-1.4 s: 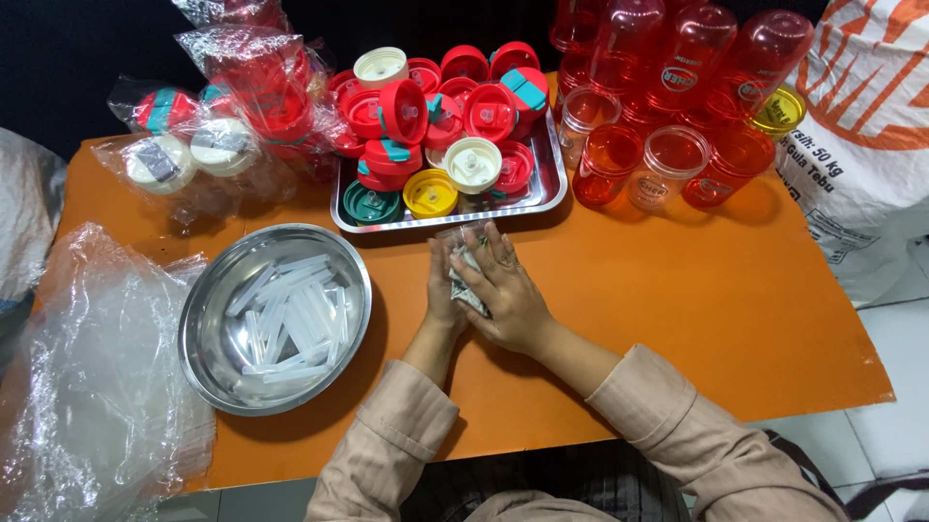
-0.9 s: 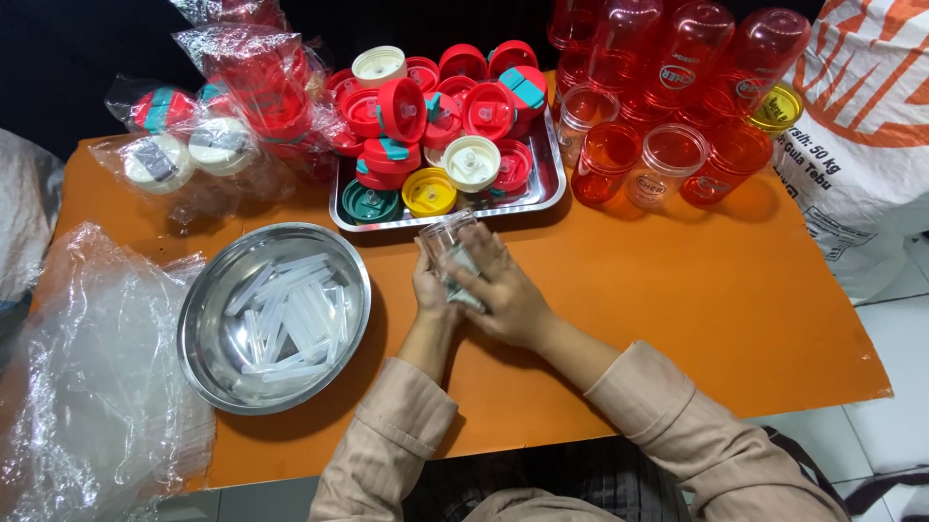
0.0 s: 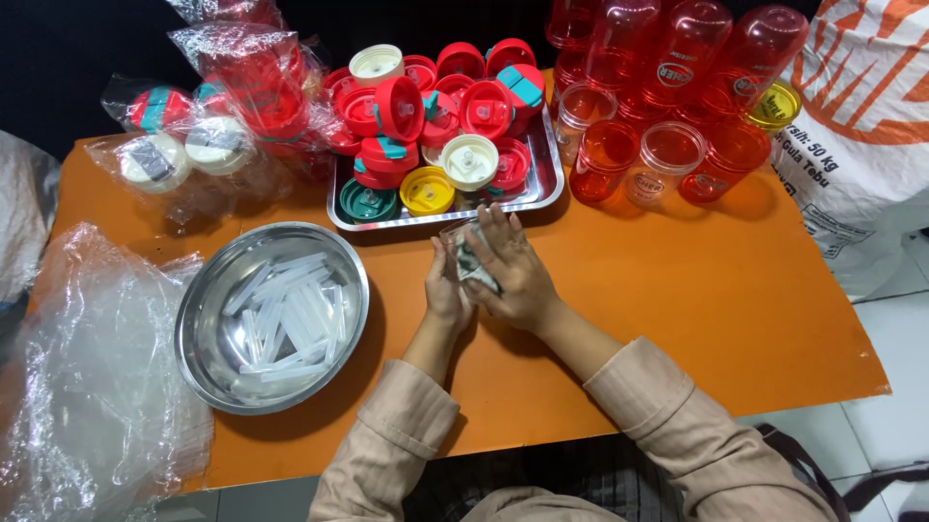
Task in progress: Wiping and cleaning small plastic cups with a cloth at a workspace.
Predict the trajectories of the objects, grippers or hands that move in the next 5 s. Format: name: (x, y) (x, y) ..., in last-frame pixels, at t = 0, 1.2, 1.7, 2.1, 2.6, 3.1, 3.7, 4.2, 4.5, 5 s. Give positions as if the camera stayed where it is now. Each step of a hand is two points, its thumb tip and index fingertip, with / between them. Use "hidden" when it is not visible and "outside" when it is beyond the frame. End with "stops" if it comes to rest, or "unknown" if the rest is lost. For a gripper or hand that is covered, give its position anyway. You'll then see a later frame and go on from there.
clear plastic cup: (466, 261) (462, 263) (450, 257) (451, 262) (466, 263) (452, 249) (448, 256) (488, 282) (481, 277) (454, 245)
green and white patterned cloth: (476, 265) (465, 275) (465, 291) (473, 271) (492, 266) (475, 269) (471, 273) (520, 308) (520, 307) (498, 288)
left hand: (435, 237)/(471, 222) (423, 238)/(463, 222) (407, 244)/(464, 220) (408, 241)/(450, 227) (431, 241)/(461, 236) (445, 246)/(429, 220) (455, 256)/(427, 225) (464, 271)/(504, 238) (455, 259)/(489, 237) (401, 233)/(463, 219)
right hand: (462, 281)/(460, 233) (459, 294)/(449, 254) (449, 311)/(442, 267) (465, 290)/(463, 244) (489, 273)/(483, 227) (474, 297)/(475, 234) (464, 290)/(472, 239) (517, 253)/(479, 257) (507, 249)/(478, 299) (504, 251)/(485, 275)

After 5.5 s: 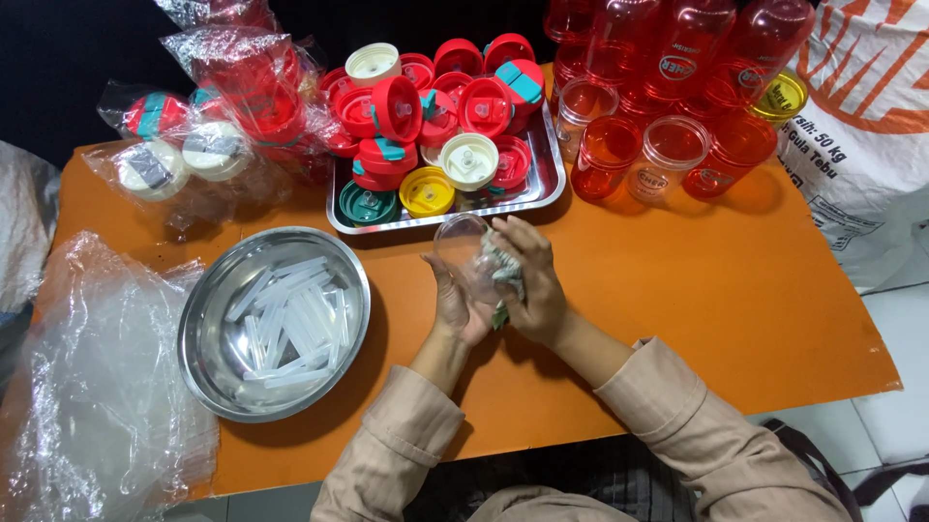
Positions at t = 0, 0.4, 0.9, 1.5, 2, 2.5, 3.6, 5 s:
green and white patterned cloth: (501, 271) (491, 271) (497, 266) (491, 282) (525, 266) (505, 279) (500, 283) (501, 291)
left hand: (422, 255)/(492, 231) (426, 244)/(497, 234) (410, 245)/(477, 229) (410, 240)/(467, 229) (480, 260)/(461, 231) (440, 250)/(480, 223) (489, 260)/(474, 229) (474, 265)/(465, 235)
right hand: (495, 286)/(489, 236) (481, 302)/(471, 254) (489, 292)/(476, 251) (481, 306)/(467, 266) (521, 249)/(511, 226) (491, 278)/(488, 247) (489, 281)/(485, 257) (495, 289)/(485, 265)

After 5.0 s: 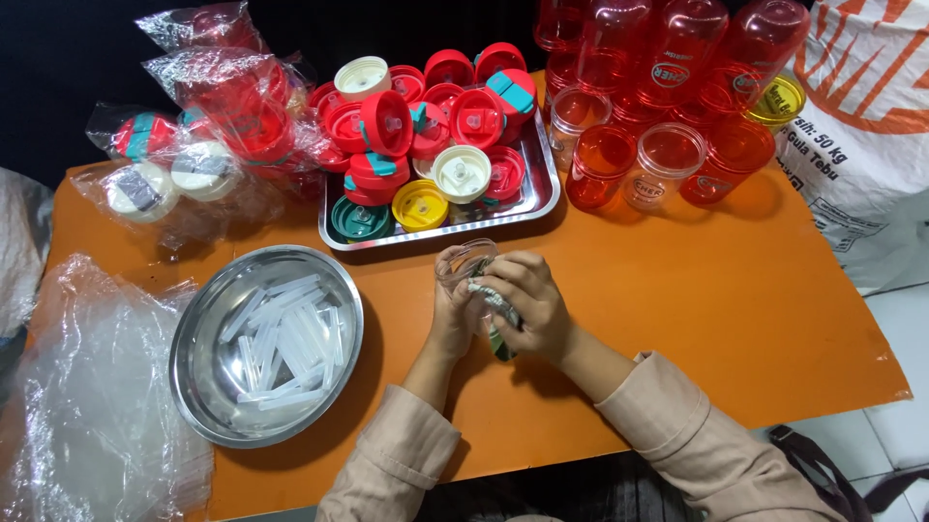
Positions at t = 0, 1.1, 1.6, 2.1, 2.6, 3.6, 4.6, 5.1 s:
green and white patterned cloth: (495, 307) (482, 307) (492, 306) (482, 306) (491, 302) (503, 299) (511, 293) (495, 300)
left hand: (467, 280)/(458, 248) (453, 276)/(455, 245) (440, 269)/(464, 238) (452, 281)/(467, 238) (456, 281)/(459, 234) (435, 274)/(465, 243) (456, 270)/(459, 232) (452, 272)/(471, 238)
right hand: (488, 305)/(477, 280) (473, 309)/(465, 280) (477, 308)/(474, 270) (472, 308)/(465, 279) (483, 299)/(478, 270) (495, 289)/(486, 264) (504, 278)/(496, 258) (487, 292)/(478, 267)

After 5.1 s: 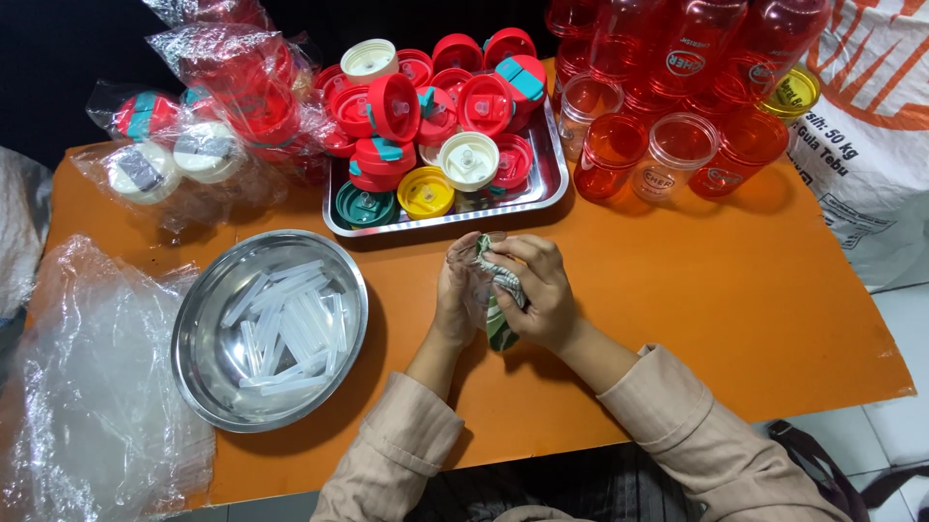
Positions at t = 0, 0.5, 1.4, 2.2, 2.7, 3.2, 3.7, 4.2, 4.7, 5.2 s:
clear plastic cup: (479, 280) (475, 267) (502, 289) (492, 315) (489, 315) (477, 270) (470, 258) (480, 263) (472, 261) (482, 268)
green and white patterned cloth: (502, 290) (509, 287) (537, 280) (530, 301) (533, 297) (507, 289) (557, 267) (519, 261) (502, 244) (502, 242)
left hand: (459, 261)/(477, 227) (492, 277)/(447, 235) (510, 312)/(490, 240) (467, 274)/(507, 272) (477, 279)/(510, 275) (471, 270)/(464, 237) (464, 279)/(436, 233) (490, 285)/(444, 237) (473, 286)/(440, 234) (474, 292)/(458, 231)
right hand: (494, 282)/(485, 256) (502, 270)/(500, 249) (533, 247)/(511, 247) (500, 318)/(480, 258) (505, 307)/(479, 264) (486, 275)/(485, 239) (550, 248)/(564, 225) (510, 273)/(500, 264) (524, 253)/(504, 246) (521, 255)/(505, 244)

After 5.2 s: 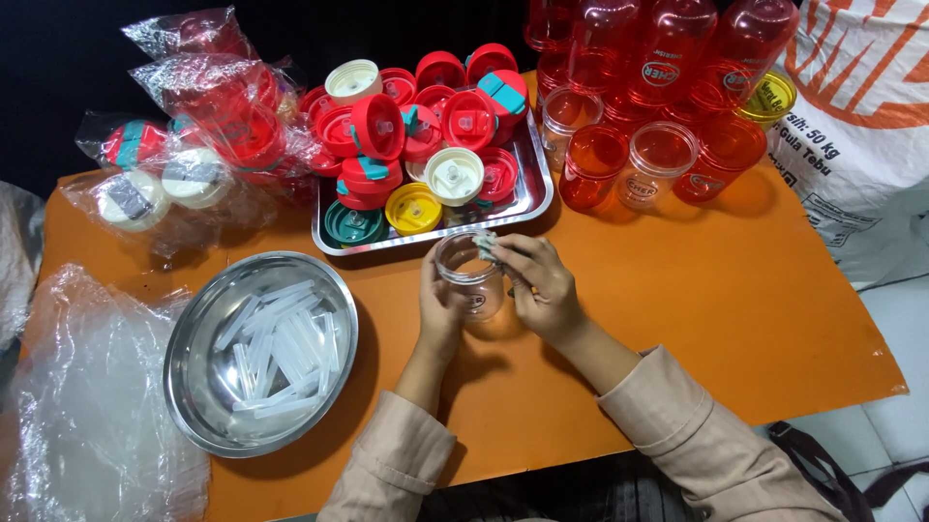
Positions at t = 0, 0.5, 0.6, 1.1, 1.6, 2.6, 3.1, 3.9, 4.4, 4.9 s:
clear plastic cup: (470, 274) (471, 270) (474, 272) (452, 267) (486, 294) (469, 267) (491, 277) (462, 266) (432, 260) (457, 272)
green and white patterned cloth: (488, 248) (501, 239) (508, 232) (486, 258) (499, 247) (502, 237) (518, 237) (472, 265) (477, 271) (482, 261)
left hand: (462, 299)/(446, 238) (475, 290)/(445, 247) (456, 288)/(454, 248) (415, 265)/(438, 246) (437, 270)/(474, 266) (419, 253)/(462, 254) (492, 294)/(486, 260) (425, 278)/(460, 234) (401, 262)/(424, 233) (430, 269)/(461, 240)
right hand: (507, 260)/(490, 250) (518, 257)/(508, 238) (527, 248)/(515, 227) (501, 281)/(489, 269) (513, 270)/(506, 250) (526, 247)/(505, 241) (536, 241)/(520, 222) (491, 285)/(466, 280) (496, 293)/(478, 283) (498, 274)/(483, 265)

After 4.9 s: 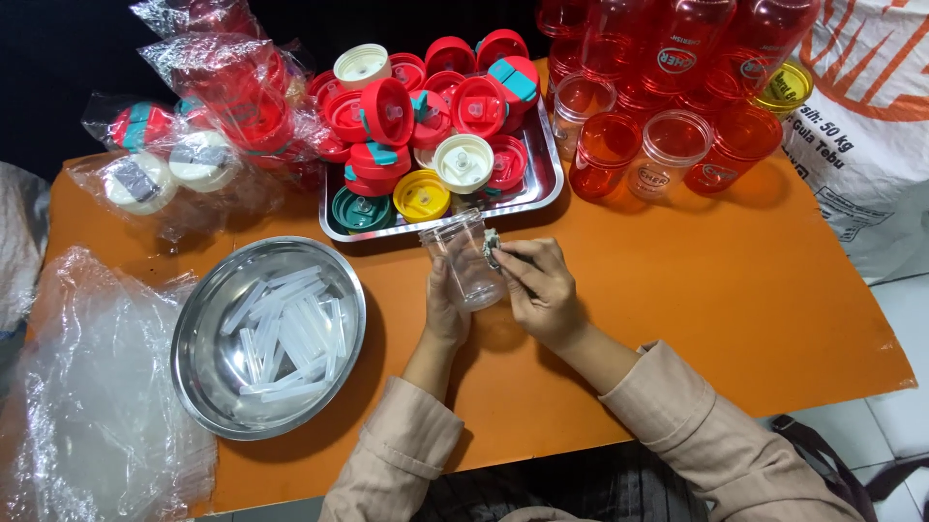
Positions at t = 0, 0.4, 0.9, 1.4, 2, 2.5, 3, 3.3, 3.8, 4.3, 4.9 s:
green and white patterned cloth: (492, 249) (469, 277) (476, 266) (476, 268) (471, 266) (452, 282) (466, 267) (477, 265) (476, 266) (470, 272) (496, 289)
left hand: (438, 258)/(468, 229) (438, 264)/(442, 225) (448, 258)/(451, 219) (440, 274)/(460, 228) (463, 258)/(472, 222) (417, 255)/(437, 229) (405, 252)/(439, 220) (421, 247)/(453, 225) (448, 252)/(443, 221) (426, 256)/(442, 225) (428, 242)/(454, 220)
right hand: (507, 263)/(493, 253) (481, 294)/(462, 293) (479, 285)/(466, 278) (473, 290)/(462, 278) (493, 287)/(465, 280) (473, 302)/(444, 299) (477, 291)/(462, 284) (481, 288)/(467, 276) (478, 283)/(464, 266) (470, 293)/(458, 278) (501, 262)/(485, 237)

